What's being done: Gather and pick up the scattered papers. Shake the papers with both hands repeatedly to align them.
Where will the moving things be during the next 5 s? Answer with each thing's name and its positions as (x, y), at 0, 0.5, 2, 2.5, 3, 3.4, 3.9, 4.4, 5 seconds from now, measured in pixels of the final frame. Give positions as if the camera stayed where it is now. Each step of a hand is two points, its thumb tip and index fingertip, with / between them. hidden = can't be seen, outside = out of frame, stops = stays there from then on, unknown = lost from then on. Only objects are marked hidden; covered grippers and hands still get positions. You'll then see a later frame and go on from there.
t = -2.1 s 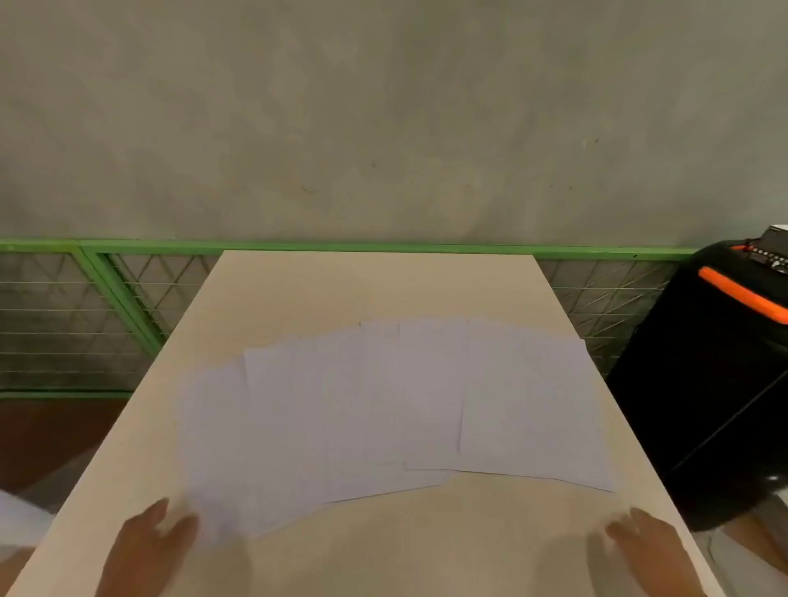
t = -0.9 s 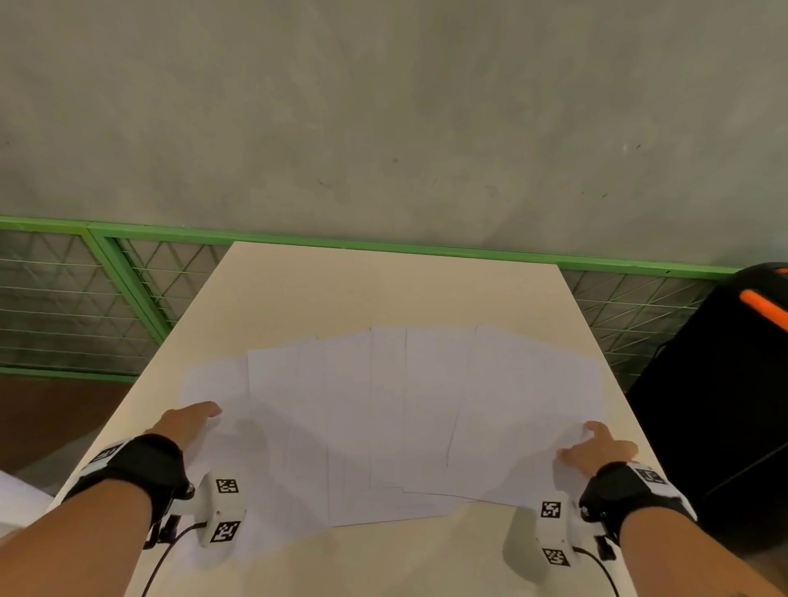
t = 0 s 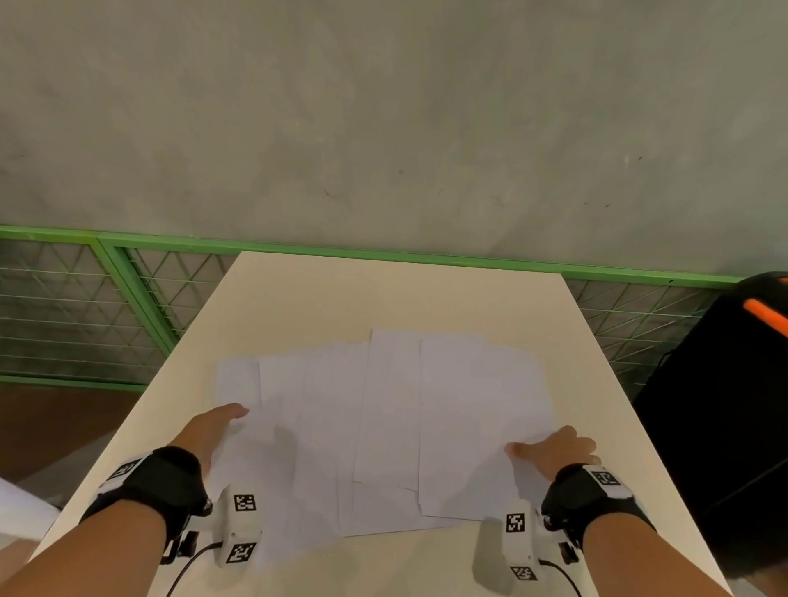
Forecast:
stack of white paper sheets: (382, 434) (372, 438) (361, 430) (361, 469) (318, 479) (330, 428) (381, 358) (399, 363) (383, 399)
left hand: (250, 412)/(249, 417) (248, 422)/(230, 435) (297, 453)/(273, 433) (297, 504)/(288, 483) (249, 506)/(230, 475) (248, 446)/(238, 412) (295, 367)/(288, 342) (321, 358)/(317, 332) (295, 391)/(292, 359)
right hand: (509, 446)/(566, 442) (483, 435)/(536, 433) (429, 447)/(443, 431) (463, 492)/(469, 489) (410, 495)/(427, 470) (419, 435)/(419, 442) (475, 369)/(462, 351) (486, 393)/(449, 399) (470, 437)/(449, 399)

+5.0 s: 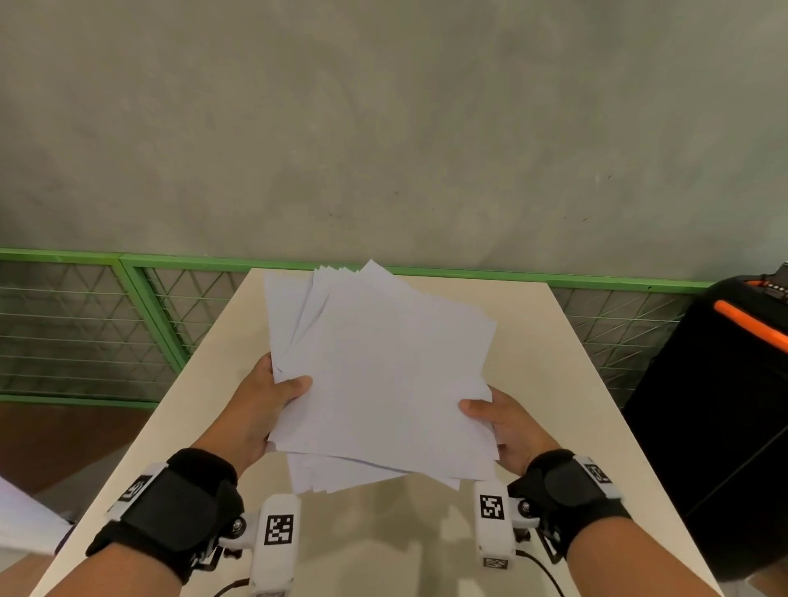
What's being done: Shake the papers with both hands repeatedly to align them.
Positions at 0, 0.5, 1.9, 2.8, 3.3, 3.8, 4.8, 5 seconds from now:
stack of white paper sheets: (383, 379) (395, 341) (405, 406) (400, 397) (400, 397) (398, 396) stops
left hand: (308, 376)/(304, 351) (315, 397)/(311, 354) (353, 411)/(345, 368) (337, 359)/(317, 327) (343, 356)/(329, 326) (355, 404)/(345, 372) (339, 345)/(333, 328) (336, 322)/(326, 320)
right hand: (457, 407)/(441, 383) (456, 410)/(455, 389) (467, 404)/(459, 363) (469, 367)/(466, 327) (452, 366)/(448, 332) (447, 408)/(441, 379) (453, 339)/(449, 339) (457, 323)/(460, 321)

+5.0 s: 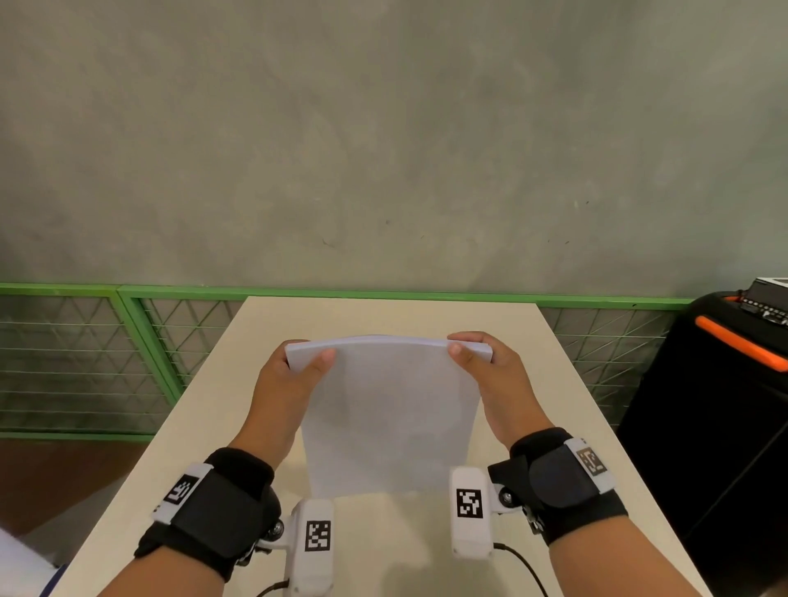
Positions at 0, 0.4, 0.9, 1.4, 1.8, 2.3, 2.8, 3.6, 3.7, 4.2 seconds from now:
stack of white paper sheets: (389, 414) (389, 416) (388, 444) (395, 423) (397, 412) (376, 357) (394, 408) (385, 431) stops
left hand: (331, 347)/(321, 346) (319, 335)/(320, 350) (303, 353)/(323, 384) (295, 316)/(314, 360) (344, 276)/(338, 333) (302, 353)/(228, 334) (315, 392)/(311, 381) (318, 410)/(308, 393) (313, 407)/(307, 391) (297, 378)/(298, 391)
right hand: (446, 345)/(448, 343) (463, 347)/(457, 352) (464, 348)/(453, 386) (440, 324)/(446, 317) (395, 347)/(409, 343) (466, 325)/(472, 318) (481, 397)/(477, 382) (456, 419)/(460, 399) (458, 414)/(461, 396) (457, 409)/(465, 397)

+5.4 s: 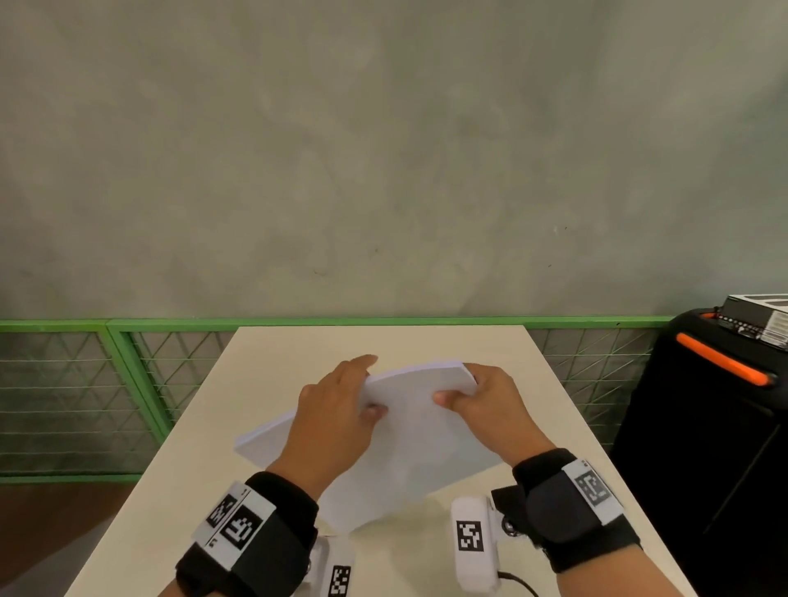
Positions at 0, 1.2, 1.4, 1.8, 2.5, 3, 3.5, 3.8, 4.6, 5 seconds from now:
left hand: (380, 393)/(376, 354) (326, 416)/(322, 393) (329, 419)/(325, 397) (327, 424)/(322, 400) (306, 372)/(306, 396) (338, 394)/(316, 381) (332, 468)/(329, 440) (328, 503)/(329, 472) (314, 381)/(318, 381) (302, 366)/(303, 395)
right hand: (435, 394)/(433, 387) (431, 420)/(436, 394) (429, 422)/(429, 406) (434, 415)/(436, 397) (454, 373)/(465, 404) (439, 394)/(443, 392) (443, 457)/(433, 438) (443, 493)/(429, 473) (448, 401)/(439, 383) (454, 356)/(443, 387)

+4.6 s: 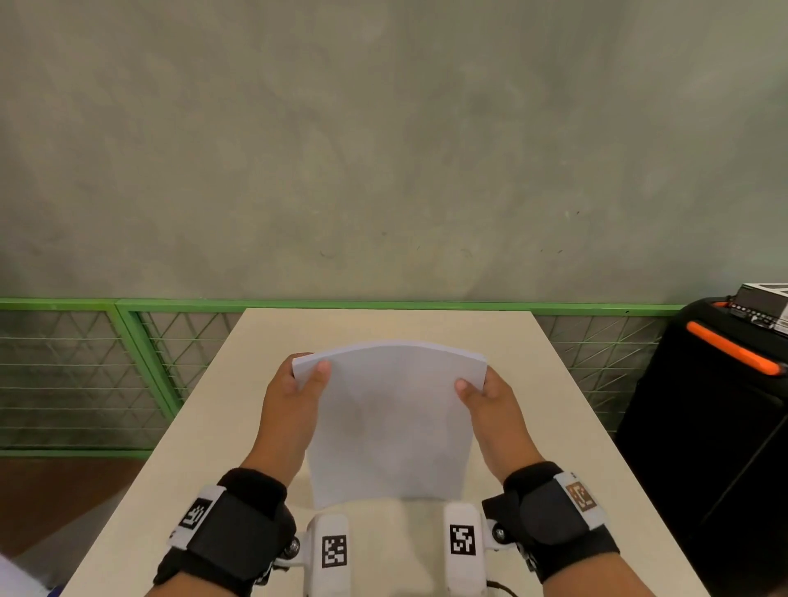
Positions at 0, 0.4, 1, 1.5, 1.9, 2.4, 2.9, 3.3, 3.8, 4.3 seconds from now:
left hand: (323, 360)/(327, 360) (311, 345)/(312, 373) (337, 401)/(332, 378) (342, 403)/(335, 379) (344, 383)/(332, 367) (323, 343)/(326, 364) (343, 397)/(333, 378) (322, 485)/(326, 463) (318, 492)/(328, 477) (332, 432)/(331, 420)
right hand: (457, 382)/(448, 365) (464, 337)/(452, 368) (447, 402)/(443, 379) (452, 412)/(448, 388) (451, 400)/(449, 378) (458, 353)/(467, 375) (442, 401)/(442, 383) (457, 475)/(443, 461) (461, 484)/(446, 479) (462, 488)/(448, 476)

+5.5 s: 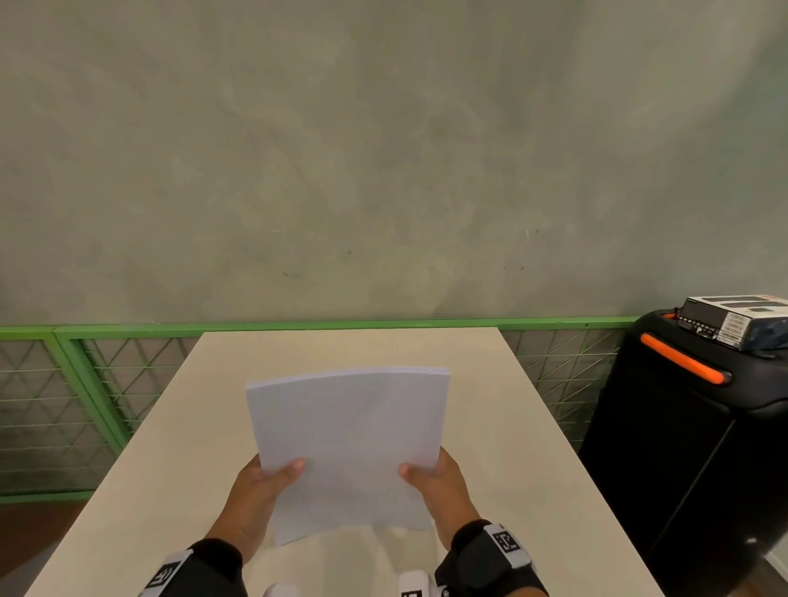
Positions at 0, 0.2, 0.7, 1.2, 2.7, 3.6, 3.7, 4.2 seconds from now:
stack of white paper sheets: (351, 450) (349, 455) (346, 441) (339, 432) (344, 437) (345, 468) stops
left hand: (312, 463)/(308, 445) (316, 475)/(308, 444) (300, 420)/(259, 389) (352, 372)/(346, 329) (255, 429)/(255, 408) (250, 414)/(256, 436) (252, 413)/(258, 434) (268, 422)/(261, 421)
right hand: (397, 471)/(401, 447) (396, 465)/(400, 437) (400, 443)/(400, 418) (398, 426)/(399, 407) (438, 423)/(428, 406) (428, 414)/(428, 431) (437, 411)/(435, 435) (417, 446)/(421, 435)

